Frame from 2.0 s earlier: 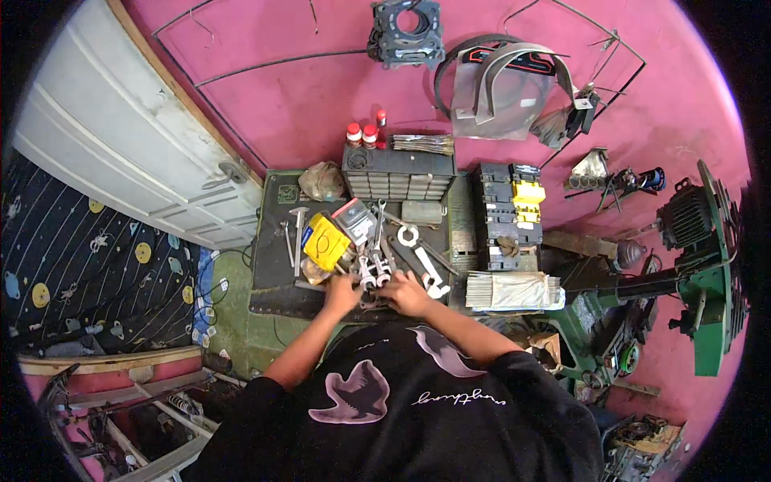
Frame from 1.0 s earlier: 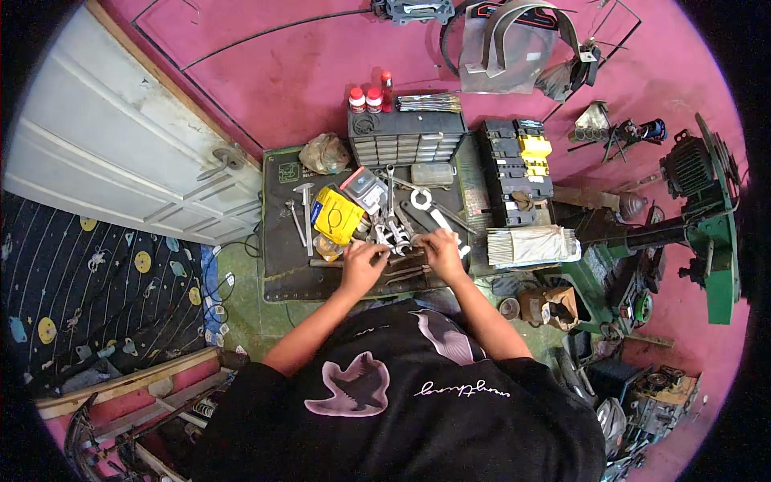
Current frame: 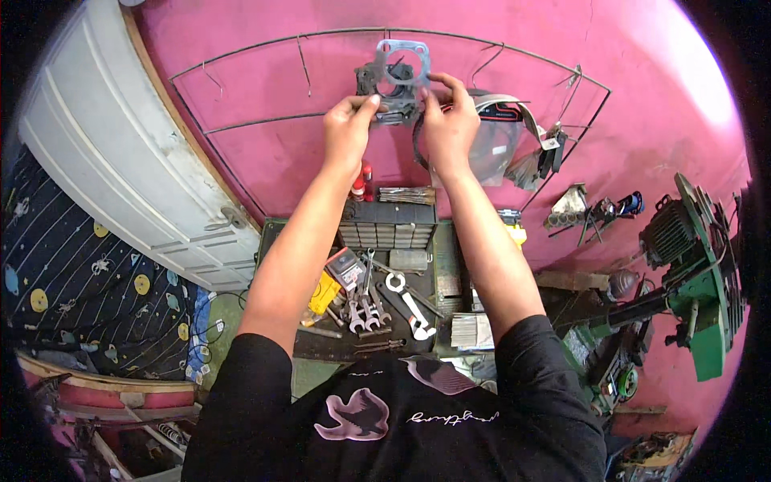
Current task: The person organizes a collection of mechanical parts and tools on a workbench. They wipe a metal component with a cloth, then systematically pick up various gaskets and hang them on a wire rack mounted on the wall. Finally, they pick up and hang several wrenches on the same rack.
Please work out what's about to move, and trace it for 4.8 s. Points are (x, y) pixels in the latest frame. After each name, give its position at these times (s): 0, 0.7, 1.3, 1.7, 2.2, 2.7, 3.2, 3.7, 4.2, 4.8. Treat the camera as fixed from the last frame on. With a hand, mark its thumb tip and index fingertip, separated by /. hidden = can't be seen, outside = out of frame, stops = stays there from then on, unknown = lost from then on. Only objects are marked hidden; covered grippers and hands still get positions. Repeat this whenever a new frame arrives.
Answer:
blue-grey metal gasket: (402, 63) (383, 90) stops
yellow parts packet: (324, 292) (324, 292) (324, 292) (314, 279) (295, 282) (288, 286) stops
left hand: (375, 101)/(379, 106) (360, 285)/(360, 278) (337, 333)/(329, 320) (323, 306)/(326, 289) (301, 313)/(297, 304) (306, 327)/(302, 314) (312, 332)/(309, 320) (349, 334)/(352, 308) (348, 339)/(352, 323) (373, 339)/(374, 322)
right hand: (425, 95)/(434, 81) (405, 288)/(397, 274) (394, 354)/(399, 350) (390, 333)/(389, 320) (344, 327)/(347, 309) (346, 308)/(346, 295) (385, 296)/(390, 289) (389, 321)/(402, 306) (359, 349)/(367, 337) (428, 325)/(434, 321)

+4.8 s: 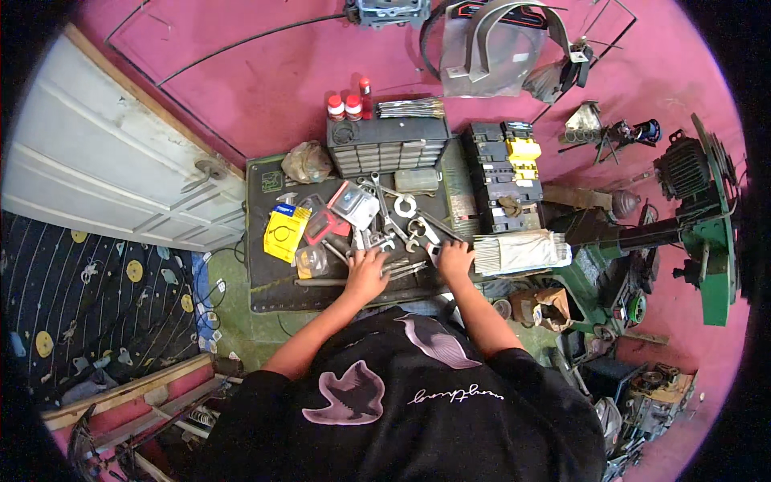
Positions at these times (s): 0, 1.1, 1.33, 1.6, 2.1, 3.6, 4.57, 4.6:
flat parts box with grey front and white back: (354, 204) (354, 204) (354, 204) (354, 204) (354, 204) (352, 192) (374, 199) (374, 199)
wide flat offset ring spanner: (424, 229) (441, 238) (433, 166) (431, 14) (393, 34) (389, 24) stops
large chrome combination wrench: hidden hidden hidden hidden hidden (380, 251) (416, 14) (415, 17)
left hand: (389, 274)/(388, 255) (428, 227)/(428, 234) (424, 166)/(422, 170) (433, 1)/(422, 6) (393, 20)/(388, 26) (393, 296)/(392, 291) (417, 96)/(416, 76) (418, 97)/(414, 78)
right hand: (444, 250)/(448, 245) (465, 263)/(465, 262) (455, 228)/(449, 215) (450, 100)/(442, 79) (409, 93)/(411, 73) (402, 294)/(401, 293) (436, 96)/(435, 80) (435, 97)/(434, 81)

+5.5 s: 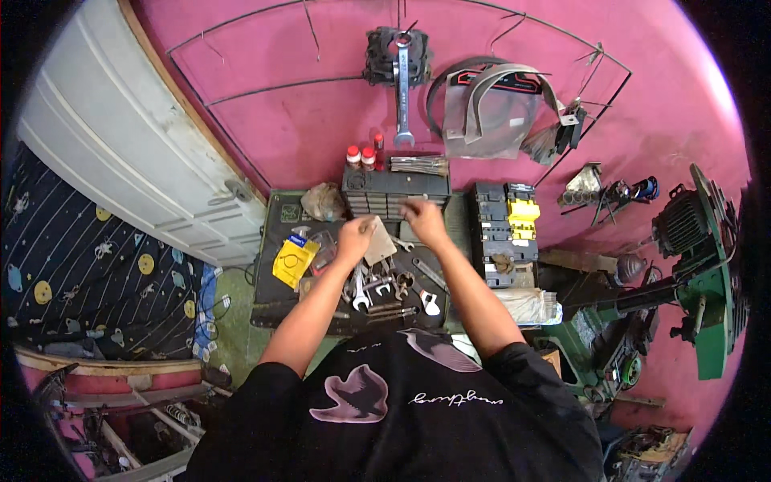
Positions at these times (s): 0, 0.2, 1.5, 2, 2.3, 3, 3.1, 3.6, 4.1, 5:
large satin silver combination wrench: (359, 283) (359, 283) (378, 263) (408, 149) (425, 82) (421, 88) (422, 93) (403, 94) stops
left hand: (373, 226)/(373, 218) (359, 286)/(353, 284) (379, 309)/(379, 306) (399, 234)/(398, 225) (411, 163)/(412, 154) (409, 173)/(409, 162) (409, 168)/(408, 158) (393, 150)/(391, 145) (361, 263)/(358, 257) (360, 294)/(353, 292)
right hand: (401, 212)/(401, 203) (373, 304)/(375, 298) (392, 306)/(389, 301) (419, 226)/(415, 205) (433, 156)/(428, 137) (430, 163)/(427, 144) (428, 160)/(424, 142) (411, 146)/(413, 140) (405, 276)/(406, 271) (359, 292)/(368, 289)

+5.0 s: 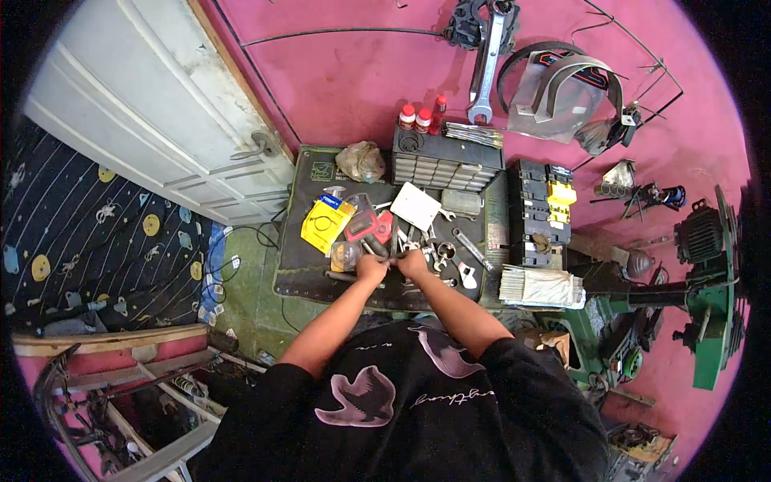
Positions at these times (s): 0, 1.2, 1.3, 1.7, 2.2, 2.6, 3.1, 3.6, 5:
flat parts box with grey front and white back: (416, 206) (416, 206) (416, 206) (416, 206) (416, 206) (416, 206) (416, 211) (378, 197) (385, 194)
dark steel combination wrench: (394, 241) (394, 80) (409, 57) (406, 60) (396, 61) (396, 65) (394, 48) stops
slim silver combination wrench: hidden hidden hidden hidden hidden hidden hidden (427, 236) (429, 256)
left hand: (393, 262)/(385, 259) (393, 151)/(391, 142) (399, 133)/(398, 123) (397, 125)/(398, 116) (393, 116)/(394, 110) (387, 124)/(388, 117) (399, 226)/(398, 218) (363, 224)/(361, 213) (440, 288)/(438, 294)
right hand: (391, 259)/(399, 257) (406, 147)/(406, 131) (411, 130)/(413, 115) (410, 121)/(412, 108) (404, 113)/(406, 102) (412, 135)/(410, 122) (458, 258)/(460, 253) (435, 274)/(446, 267) (442, 288)/(440, 285)

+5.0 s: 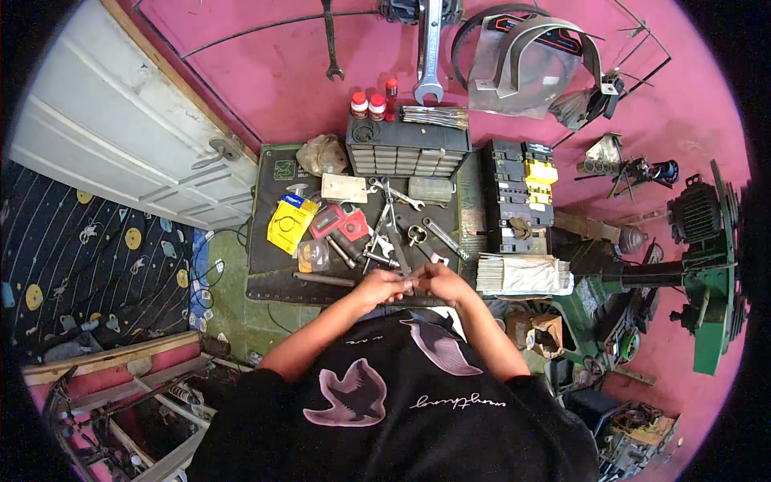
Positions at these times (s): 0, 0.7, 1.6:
slim silver combination wrench: (398, 249) (350, 115) (333, 51)
left hand: (411, 282)/(410, 288) (354, 186)/(358, 178) (333, 123)/(336, 114)
right hand: (413, 283)/(411, 279) (371, 183)/(367, 179) (351, 122)/(346, 112)

